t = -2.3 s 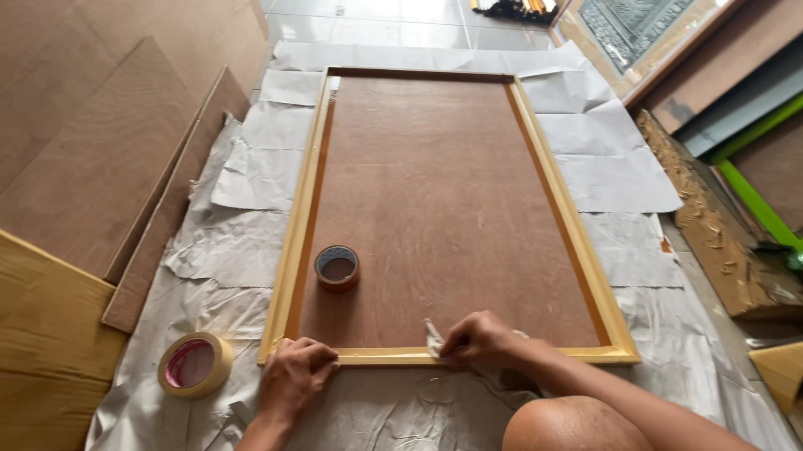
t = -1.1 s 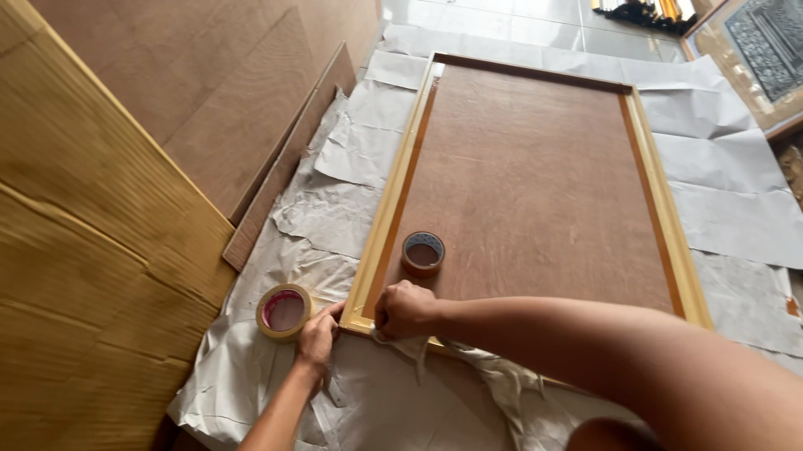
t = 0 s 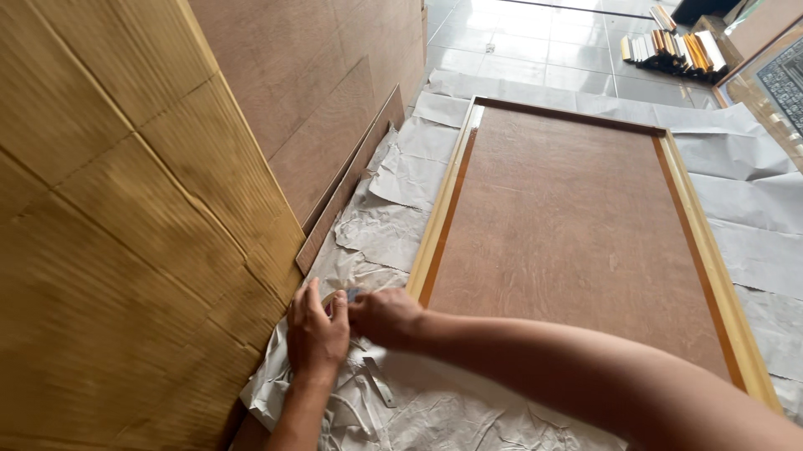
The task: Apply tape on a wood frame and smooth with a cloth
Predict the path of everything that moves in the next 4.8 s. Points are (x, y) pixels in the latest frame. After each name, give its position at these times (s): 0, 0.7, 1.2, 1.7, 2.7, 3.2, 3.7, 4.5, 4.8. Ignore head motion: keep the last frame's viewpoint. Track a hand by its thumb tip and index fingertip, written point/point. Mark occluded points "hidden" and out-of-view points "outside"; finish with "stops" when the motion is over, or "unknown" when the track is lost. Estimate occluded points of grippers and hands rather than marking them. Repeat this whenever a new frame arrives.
wooden frame with plywood backing: (571, 238) (571, 238) (571, 238) (570, 226) (556, 235) (557, 236) (565, 244) (640, 180) (760, 64)
brown tape roll: (351, 299) (354, 348) hidden hidden hidden hidden hidden hidden hidden
white cloth rag: (372, 360) (311, 347) hidden hidden hidden hidden hidden hidden hidden
left hand: (340, 294)/(315, 278) (524, 126)/(524, 110) (455, 230)/(453, 205) (434, 209)/(414, 198) (419, 230)/(412, 228) (426, 230)/(419, 224) (446, 213)/(407, 223) (458, 136)/(410, 170) (455, 46)/(409, 95)
right hand: (348, 324)/(346, 315) (516, 210)/(519, 202) (715, 283)/(714, 287) (711, 259)/(728, 256) (721, 310)/(724, 302) (720, 296)/(722, 295) (742, 275)/(738, 304) outside outside

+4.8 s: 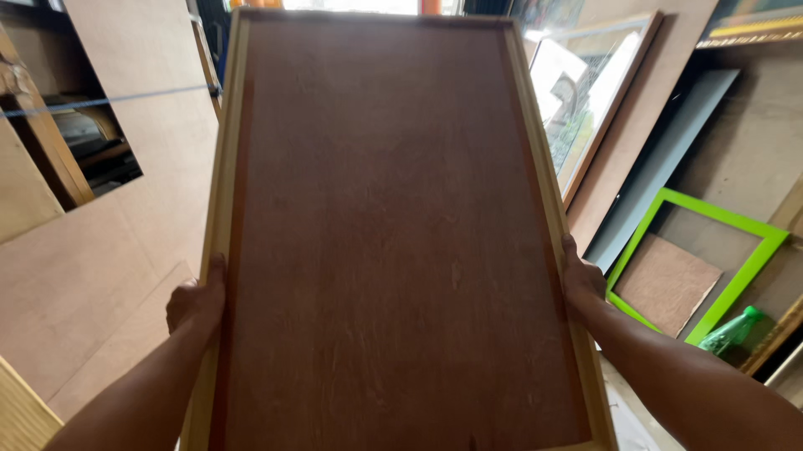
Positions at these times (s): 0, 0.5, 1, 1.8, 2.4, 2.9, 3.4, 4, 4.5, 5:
wooden frame with plywood backing: (395, 232) (400, 145) (416, 118) (344, 80) (331, 122) (336, 148) (354, 152) (350, 143) (344, 135) (355, 137)
left hand: (224, 254)/(205, 290) (146, 170)/(162, 203) (143, 123)/(173, 168) (180, 239)/(236, 250) (209, 274)/(257, 286) (215, 280)/(263, 295) (82, 116)/(48, 147) outside outside outside
right hand: (559, 230)/(566, 269) (615, 192)/(606, 222) (646, 165)/(621, 201) outside/(669, 22) (585, 4)/(616, 63) (560, 41)/(584, 88) (551, 42)/(569, 85) (545, 47)/(552, 66) (607, 73)/(607, 107) (653, 122)/(656, 147)

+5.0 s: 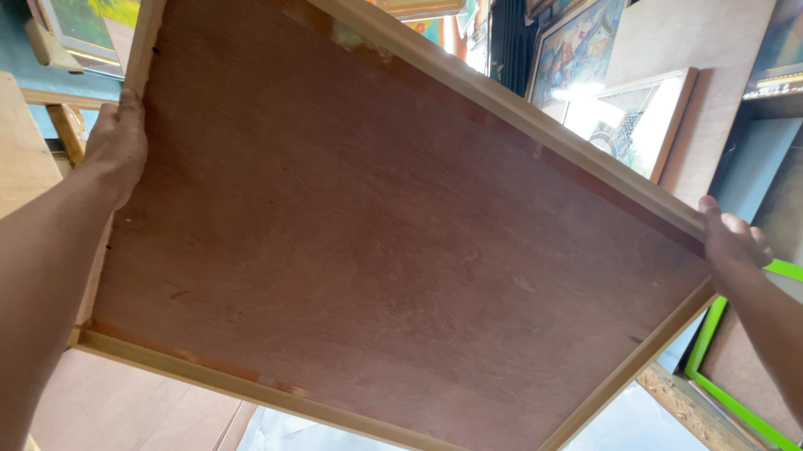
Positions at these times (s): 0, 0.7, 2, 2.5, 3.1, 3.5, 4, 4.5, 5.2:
wooden frame with plywood backing: (383, 238) (385, 246) (390, 239) (444, 256) (413, 349) (413, 361) (404, 374) (417, 374) (419, 382)
left hand: (124, 89)/(136, 118) (128, 90)/(141, 121) (132, 87)/(144, 123) (172, 159)/(178, 175) (178, 323)/(194, 327) (174, 350)/(194, 347) (162, 360)/(194, 350) (328, 229)/(315, 210) (413, 233)/(372, 231)
right hand: (710, 197)/(719, 219) (710, 206)/(746, 238) (722, 214)/(721, 256) (776, 131)/(763, 158) (674, 178)/(715, 219) (658, 184)/(699, 213) (649, 188)/(694, 212) (662, 204)/(700, 220) (692, 328)/(691, 353)

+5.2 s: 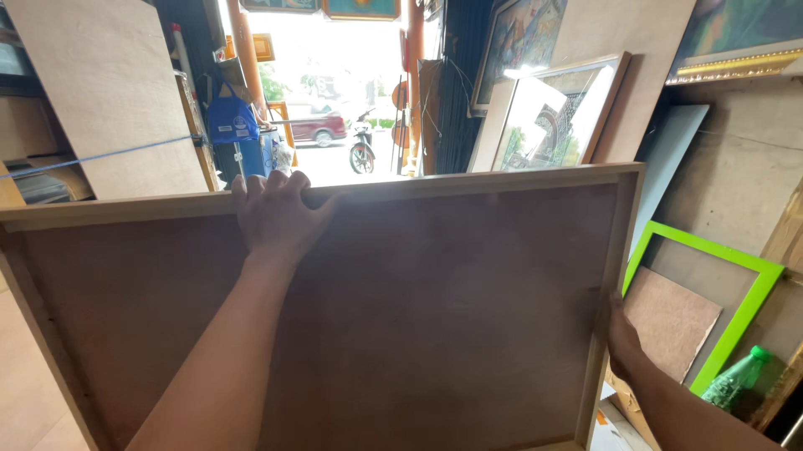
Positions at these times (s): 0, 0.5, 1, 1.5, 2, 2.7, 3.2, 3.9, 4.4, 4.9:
wooden frame with plywood backing: (358, 345) (367, 254) (355, 126) (308, 132) (307, 150) (321, 169) (379, 210) (346, 289) (346, 275) (366, 293)
left hand: (351, 188)/(307, 187) (277, 107)/(239, 127) (153, 52)/(155, 103) (127, 65)/(141, 125) outside/(146, 60) (104, 78)/(118, 142) (111, 186)/(153, 231) (101, 306)/(115, 332) (120, 372)/(172, 389) (153, 342)/(188, 395)
right hand: (611, 284)/(608, 308) (631, 169)/(617, 196) outside outside (619, 28)/(657, 15) (548, 249)/(523, 283) (623, 168)/(604, 214) (575, 206)/(584, 255) (565, 322)/(555, 337) (561, 302)/(559, 346)

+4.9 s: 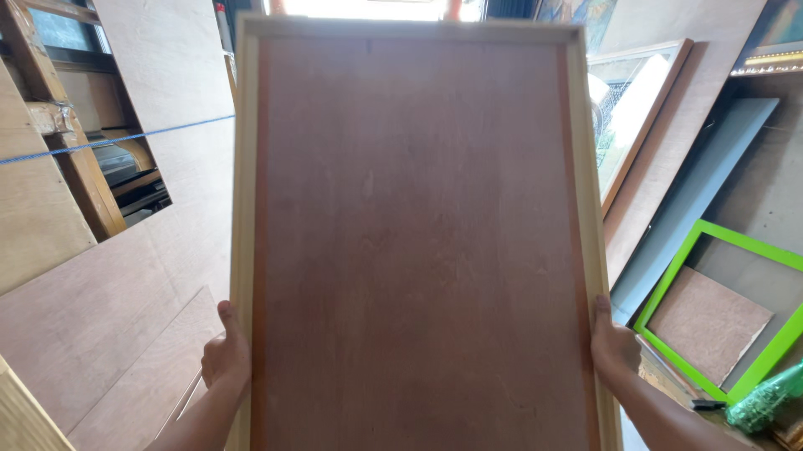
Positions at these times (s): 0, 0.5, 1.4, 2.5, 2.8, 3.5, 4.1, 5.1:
wooden frame with plywood backing: (420, 269) (412, 325) (403, 377) (409, 385) (412, 399) stops
left hand: (221, 301)/(246, 352) (261, 322)/(251, 381) (286, 394)/outside (305, 429)/(276, 449) (326, 389)/(312, 374) outside outside (271, 440)/(268, 444)
right hand: (602, 294)/(595, 338) (568, 322)/(590, 369) (541, 391)/(571, 436) (536, 405)/(549, 417) (486, 383)/(501, 378) (381, 432)/(380, 419) (510, 431)/(513, 412) (561, 427)/(566, 427)

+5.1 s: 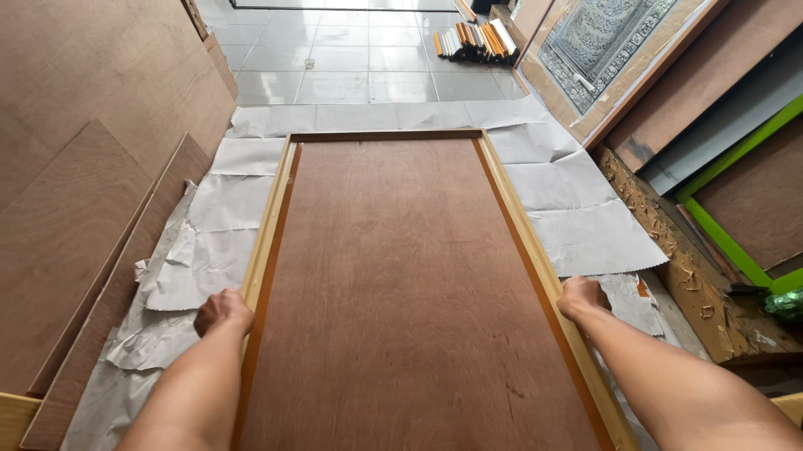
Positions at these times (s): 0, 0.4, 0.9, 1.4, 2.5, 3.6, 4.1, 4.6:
brown tape roll: hidden hidden outside outside (404, 363) (471, 423) (330, 444) outside
left hand: (230, 310)/(230, 311) (237, 307)/(242, 292) outside outside/(163, 449) (422, 325)/(399, 329) (456, 433)/(470, 415) outside outside/(337, 448)
right hand: (563, 299)/(566, 298) (506, 282)/(501, 267) (233, 409)/(219, 407) (198, 426)/(179, 430) (428, 394)/(420, 339) (512, 412)/(514, 422) (638, 426)/(637, 440) (614, 444)/outside

